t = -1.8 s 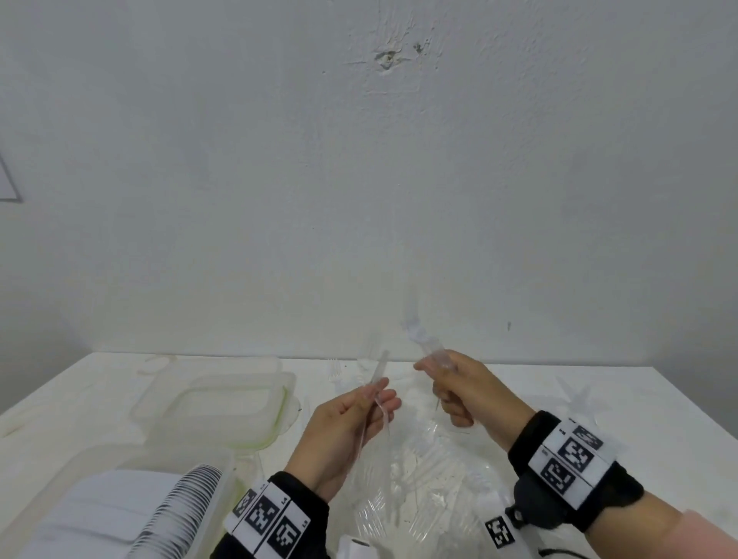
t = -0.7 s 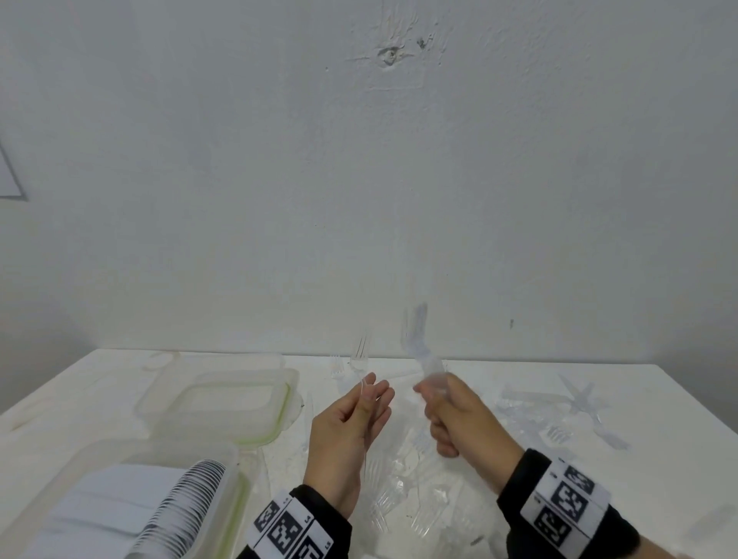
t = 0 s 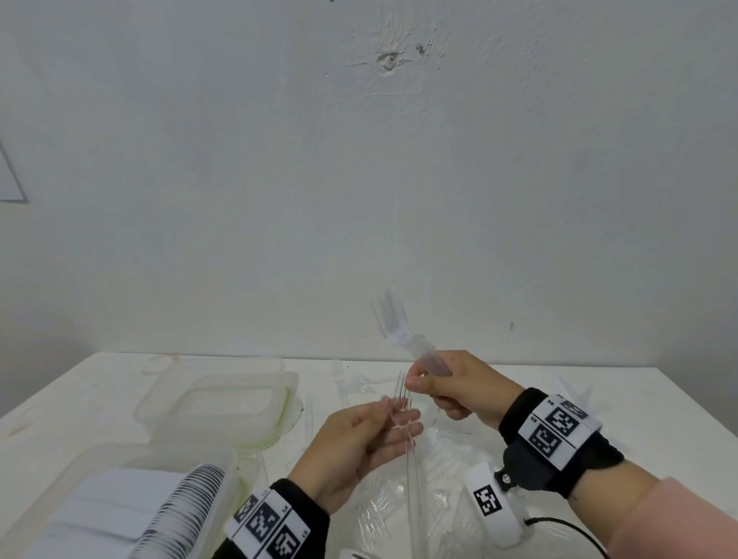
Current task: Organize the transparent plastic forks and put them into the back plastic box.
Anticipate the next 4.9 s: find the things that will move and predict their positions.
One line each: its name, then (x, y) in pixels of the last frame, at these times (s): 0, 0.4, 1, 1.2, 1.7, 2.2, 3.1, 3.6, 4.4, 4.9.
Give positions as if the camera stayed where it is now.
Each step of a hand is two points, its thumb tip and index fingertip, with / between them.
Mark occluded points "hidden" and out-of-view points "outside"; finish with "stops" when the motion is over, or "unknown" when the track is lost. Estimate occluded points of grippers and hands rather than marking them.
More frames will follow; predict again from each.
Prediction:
stack of clear plastic forks: (424, 353) (419, 379) (413, 425) (405, 439) (379, 425) (295, 398) (198, 372) (196, 394) (204, 421) (204, 421)
single clear plastic fork: (412, 461) (398, 418) hidden hidden hidden hidden hidden hidden hidden hidden
left hand: (388, 398)/(407, 404) (373, 395)/(378, 388) (383, 413)/(388, 401) (376, 390)/(390, 386) (318, 365)/(335, 383) (215, 345)/(227, 374) (140, 386)/(152, 371) (150, 406)/(158, 398) (170, 417)/(177, 414) (178, 415)/(166, 418)
right hand: (403, 381)/(412, 383) (415, 375)/(406, 398) (408, 445)/(420, 464) (397, 457)/(409, 475) (403, 436)/(382, 405) (322, 418)/(301, 381) (237, 375)/(220, 362) (234, 390)/(231, 385) (231, 419)/(223, 416) (226, 419)/(222, 415)

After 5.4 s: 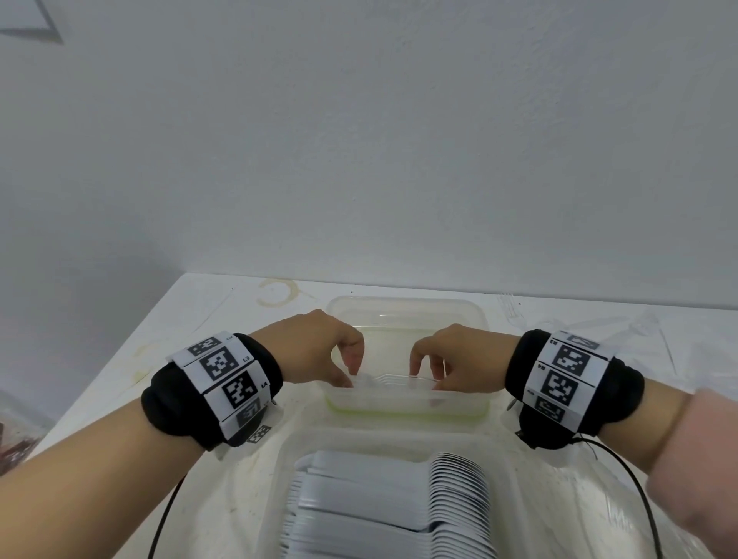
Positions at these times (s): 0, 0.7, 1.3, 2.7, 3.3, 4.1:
left hand: (355, 383)/(355, 371) (357, 383)/(360, 370) (362, 377)/(367, 368) outside (579, 532)/(560, 506) outside/(574, 524)
right hand: (424, 384)/(408, 371) (415, 386)/(410, 374) (413, 388)/(407, 371) outside outside outside

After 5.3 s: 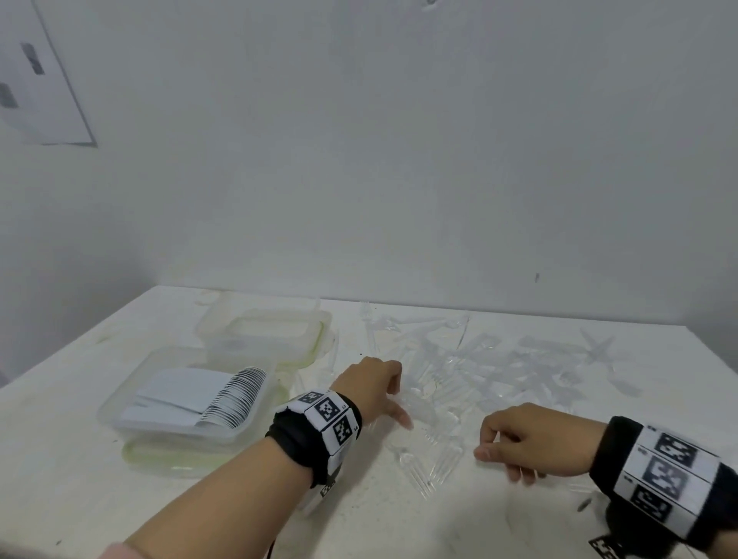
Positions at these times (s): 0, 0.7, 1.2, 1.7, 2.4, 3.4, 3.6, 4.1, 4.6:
bunch of clear plastic forks: hidden hidden (414, 376) (319, 439) (266, 476) (297, 452) (299, 446) (296, 430) (307, 362)
bunch of clear plastic forks: hidden hidden hidden hidden hidden hidden hidden (353, 347) (416, 309)
left hand: (416, 423)/(394, 393) (401, 428)/(392, 408) (433, 375)/(420, 370) (339, 395)/(331, 404) (284, 422)/(267, 430) (315, 407)/(309, 424) (320, 401)/(315, 417) (318, 391)/(314, 408) (324, 342)/(322, 354)
right hand: (469, 448)/(487, 458) (478, 452)/(495, 462) (486, 424)/(501, 438) (410, 393)/(407, 392) (308, 401)/(289, 399) (385, 331)/(377, 337) (356, 348)/(345, 342) (349, 360)/(348, 353) (417, 311)/(407, 315)

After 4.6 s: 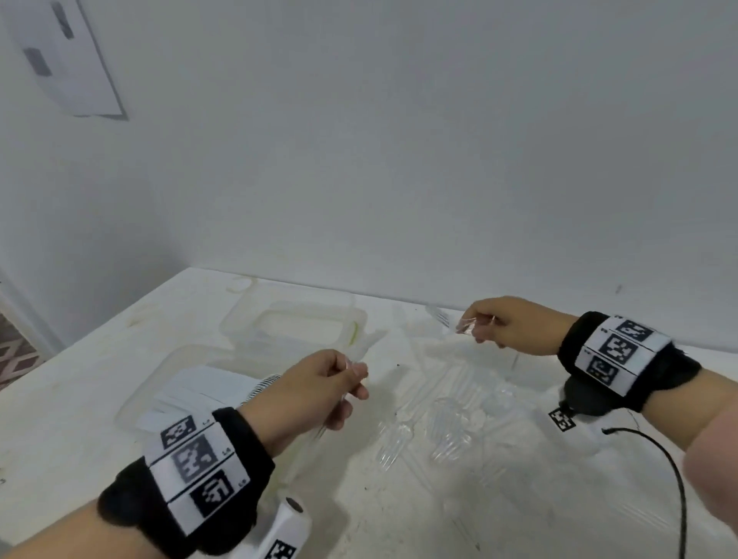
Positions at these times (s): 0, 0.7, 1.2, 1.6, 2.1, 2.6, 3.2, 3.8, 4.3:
bunch of clear plastic forks: (340, 386) (406, 345) (402, 335) (401, 334) (388, 335) (389, 340) (396, 334) (416, 348) (507, 383)
bunch of clear plastic forks: (470, 325) (578, 404) (565, 377) (542, 341) (468, 307) (448, 314) (468, 286) (531, 295) (722, 400)
left hand: (361, 363)/(358, 377) (423, 335)/(411, 345) (431, 339)/(414, 334) (429, 326)/(417, 332) (404, 318)/(408, 324) (403, 323)/(410, 327) (402, 316)/(414, 322) (414, 336)/(431, 342) (540, 380)/(524, 389)
right hand: (472, 328)/(459, 331) (570, 412)/(562, 405) (549, 383)/(551, 380) (528, 342)/(529, 342) (467, 313)/(473, 317) (438, 340)/(443, 331) (454, 291)/(467, 302) (519, 296)/(517, 314) (694, 394)/(689, 410)

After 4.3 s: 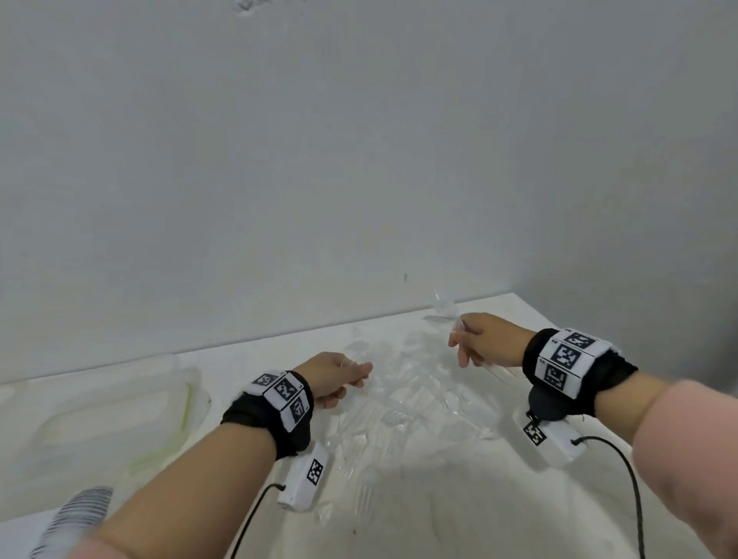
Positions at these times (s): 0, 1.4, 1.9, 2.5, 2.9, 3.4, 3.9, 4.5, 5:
bunch of clear plastic forks: (346, 380) (368, 376) (364, 378) (356, 372) (355, 392) (288, 433) (275, 416) (283, 407) (279, 394)
bunch of clear plastic forks: (467, 333) (517, 365) (479, 365) (515, 358) (471, 376) (381, 407) (367, 405) (359, 412) (355, 389)
left hand: (369, 366)/(360, 379) (390, 367)/(381, 386) (379, 363)/(379, 378) (364, 355)/(373, 367) (377, 369)/(373, 381) (337, 419)/(335, 420) (283, 382)/(306, 395) (287, 374)/(310, 381) (291, 366)/(308, 362)
right hand: (454, 335)/(454, 347) (493, 373)/(514, 381) (462, 393)/(470, 388) (470, 372)/(495, 375) (417, 375)/(451, 368) (323, 407)/(352, 407) (343, 402)/(333, 420) (336, 393)/(333, 414) (324, 379)/(331, 393)

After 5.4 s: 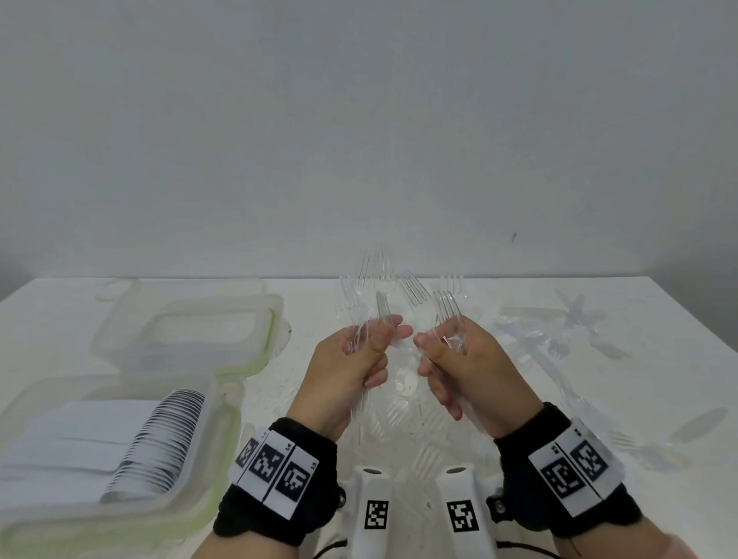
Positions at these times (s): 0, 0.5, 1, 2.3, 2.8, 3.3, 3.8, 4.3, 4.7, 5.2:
bunch of clear plastic forks: (361, 340) (344, 339) (348, 335) (353, 335) (354, 338) (353, 337) (355, 338) (355, 337) (351, 336) (371, 350)
bunch of clear plastic forks: (452, 346) (467, 344) (469, 337) (425, 355) (424, 365) (422, 365) (424, 362) (422, 357) (444, 332) (438, 272)
left hand: (384, 320)/(397, 318) (365, 321)/(374, 313) (378, 325)/(380, 314) (381, 327)/(386, 329) (382, 329)/(389, 326) (379, 324)/(386, 322) (384, 329)/(393, 333) (382, 327)/(392, 325) (364, 317)/(380, 325) (392, 335)/(411, 335)
right hand: (418, 331)/(427, 337) (439, 337)/(446, 352) (434, 341)/(440, 349) (430, 343)/(387, 312) (420, 354)/(389, 327) (437, 311)/(427, 328) (415, 331)/(415, 314) (409, 362)/(390, 334) (438, 328)/(421, 295) (402, 277)/(408, 235)

